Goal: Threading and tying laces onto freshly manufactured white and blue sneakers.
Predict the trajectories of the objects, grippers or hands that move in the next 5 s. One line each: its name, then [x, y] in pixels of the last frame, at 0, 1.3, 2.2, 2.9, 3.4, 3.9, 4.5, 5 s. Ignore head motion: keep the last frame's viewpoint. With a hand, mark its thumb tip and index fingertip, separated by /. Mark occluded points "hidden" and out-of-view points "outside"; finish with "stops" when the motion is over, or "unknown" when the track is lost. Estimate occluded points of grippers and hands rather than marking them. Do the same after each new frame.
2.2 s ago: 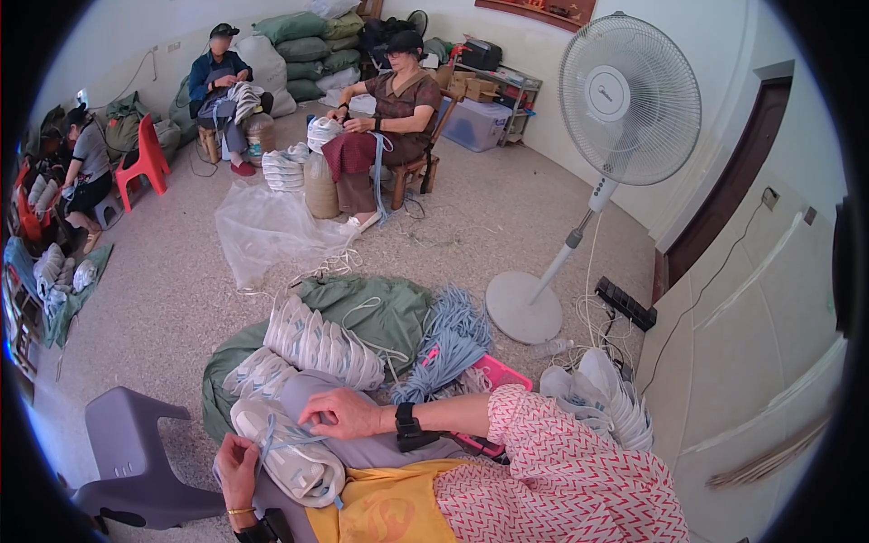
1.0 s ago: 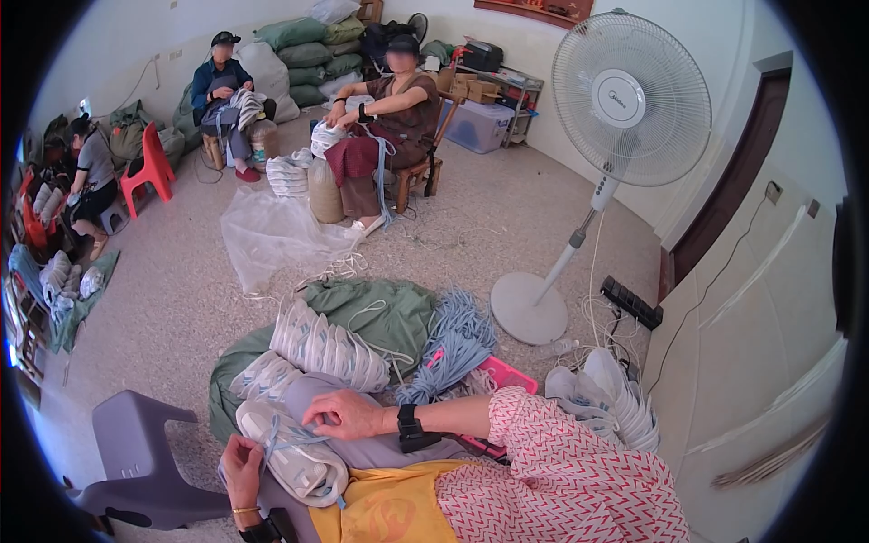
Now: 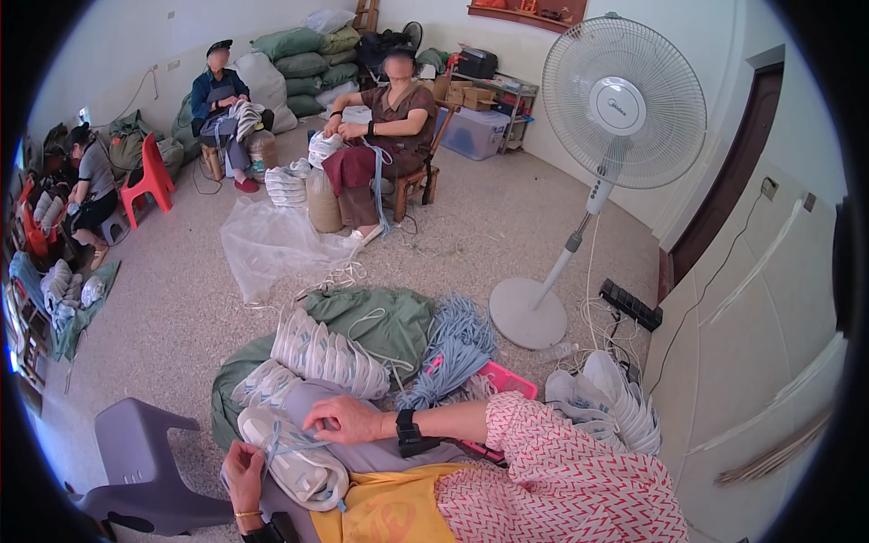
light blue shoelace: [281, 441] [281, 440] [281, 442] [280, 440] [278, 448] [275, 455] [269, 472] [271, 480]
left hand: [260, 452]/[255, 454] [260, 453]/[255, 454] [261, 452]/[256, 453] [261, 452]/[255, 454] [259, 454]/[254, 456] [254, 460]/[249, 461] [245, 466]/[243, 467] [236, 462]/[233, 471]

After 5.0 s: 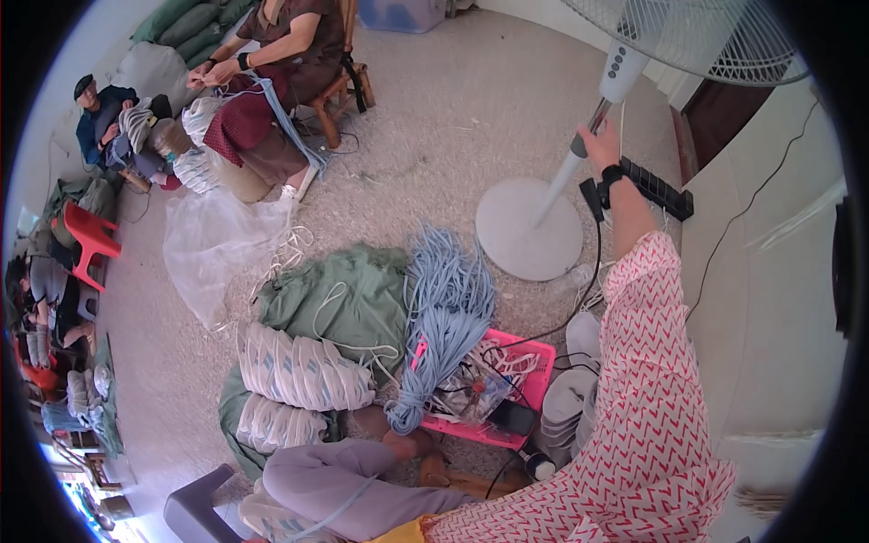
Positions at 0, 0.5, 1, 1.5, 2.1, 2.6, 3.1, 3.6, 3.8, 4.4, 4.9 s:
white pedestal fan: [621, 75] [633, 90] [635, 94] [638, 96] [638, 99] [648, 96] [652, 111] stops
light blue shoelace: [296, 535] [295, 530] [298, 533] [300, 532] [303, 529] [303, 523] [303, 527] [286, 512] [284, 525] stops
white sneaker upper: [280, 524] [280, 524] [280, 524] [280, 524] [280, 524] [280, 524] [280, 524] [280, 524] [299, 530] stops
left hand: [261, 533]/[263, 540] [266, 530]/[267, 537] [263, 536]/[264, 542] [269, 528]/[269, 535] [266, 536]/[267, 542] [265, 534]/[266, 540] [273, 531]/[273, 533] [274, 523]/[271, 527] [278, 530]/[275, 534] stops
right hand: [589, 131]/[610, 130] [594, 127]/[596, 138] [599, 131]/[607, 141] [599, 132]/[607, 142] [599, 138]/[607, 149] [584, 177]/[598, 174] [348, 379]/[342, 367] [308, 508]/[287, 499] [311, 517]/[292, 508] [292, 511]/[281, 503] [274, 506]/[265, 502]

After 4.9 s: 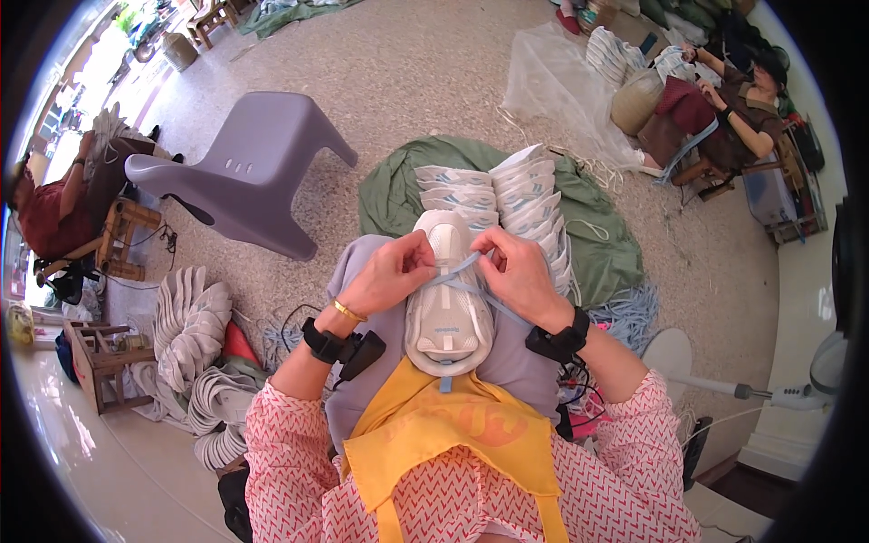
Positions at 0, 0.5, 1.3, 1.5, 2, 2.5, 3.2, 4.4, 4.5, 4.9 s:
light blue shoelace: [454, 276] [448, 275] [447, 276] [445, 276] [440, 273] [448, 276] [443, 280] [445, 280] [443, 279] [435, 273]
left hand: [431, 272]/[427, 266] [426, 265]/[422, 261] [421, 268]/[414, 255] [418, 264]/[411, 253] [407, 260]/[407, 255] [423, 271]/[413, 263] [379, 312]/[368, 304] [384, 296]/[374, 292] [382, 293]/[370, 290] [383, 268]/[370, 272]
right hand: [482, 259]/[482, 246] [481, 261]/[481, 249] [480, 296]/[486, 293] [481, 292]/[486, 292] [471, 293]/[474, 292] [489, 302]/[493, 303] [528, 317]/[533, 320] [469, 286]/[473, 282] [467, 285]/[471, 282] [455, 289]/[450, 280]

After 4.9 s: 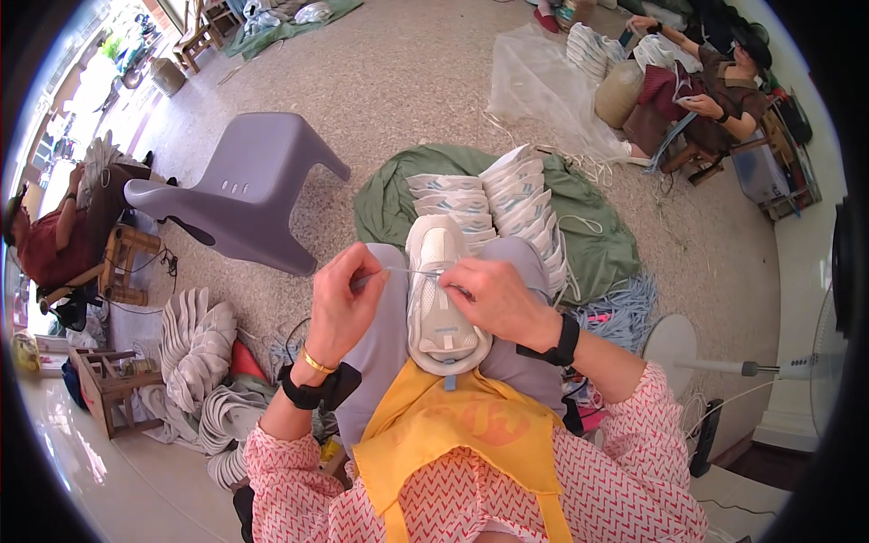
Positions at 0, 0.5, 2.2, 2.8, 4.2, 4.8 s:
left hand: [382, 273]/[369, 277] [375, 312]/[367, 310] [255, 303]/[248, 304] [211, 303]/[207, 303] [126, 311]/[126, 308] [379, 366]/[370, 364]
right hand: [453, 289]/[447, 281] [465, 295]/[458, 289] [632, 302]/[629, 295] [671, 297]/[666, 289] [702, 284]/[699, 294] [503, 324]/[493, 323]

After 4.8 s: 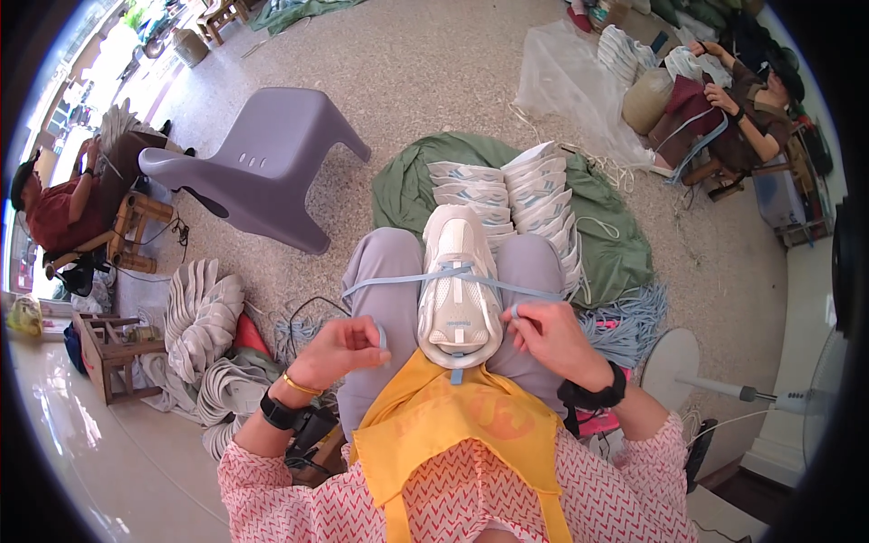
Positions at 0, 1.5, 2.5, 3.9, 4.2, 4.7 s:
left hand: [386, 354]/[376, 352] [429, 262]/[411, 261] [431, 269]/[414, 266] [436, 288]/[436, 273] [432, 287]/[432, 272] [430, 282]/[430, 269]
right hand: [514, 323]/[503, 321] [481, 267]/[479, 257] [486, 266]/[491, 262] [489, 279]/[482, 268] [460, 286]/[465, 282] [443, 275]/[449, 269]

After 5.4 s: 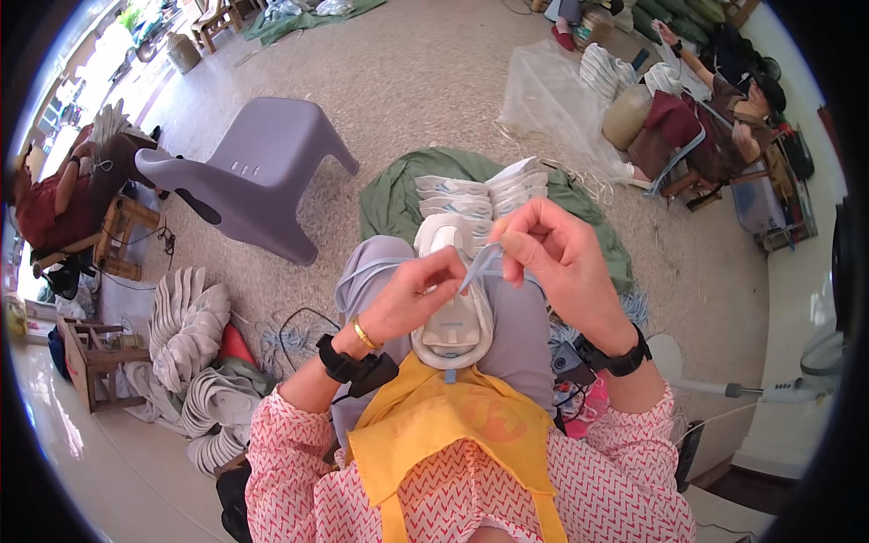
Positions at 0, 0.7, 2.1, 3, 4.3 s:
light blue shoelace: [478, 266] [441, 282] [455, 282] [450, 285] [438, 284]
left hand: [460, 286]/[458, 280] [216, 347]/[221, 357] [430, 289]/[426, 278] [427, 300]/[415, 300] [356, 307]/[345, 305]
right hand: [503, 242]/[510, 250] [674, 313]/[669, 317] [559, 342]/[562, 347] [481, 290]/[485, 287] [465, 278]/[470, 271]

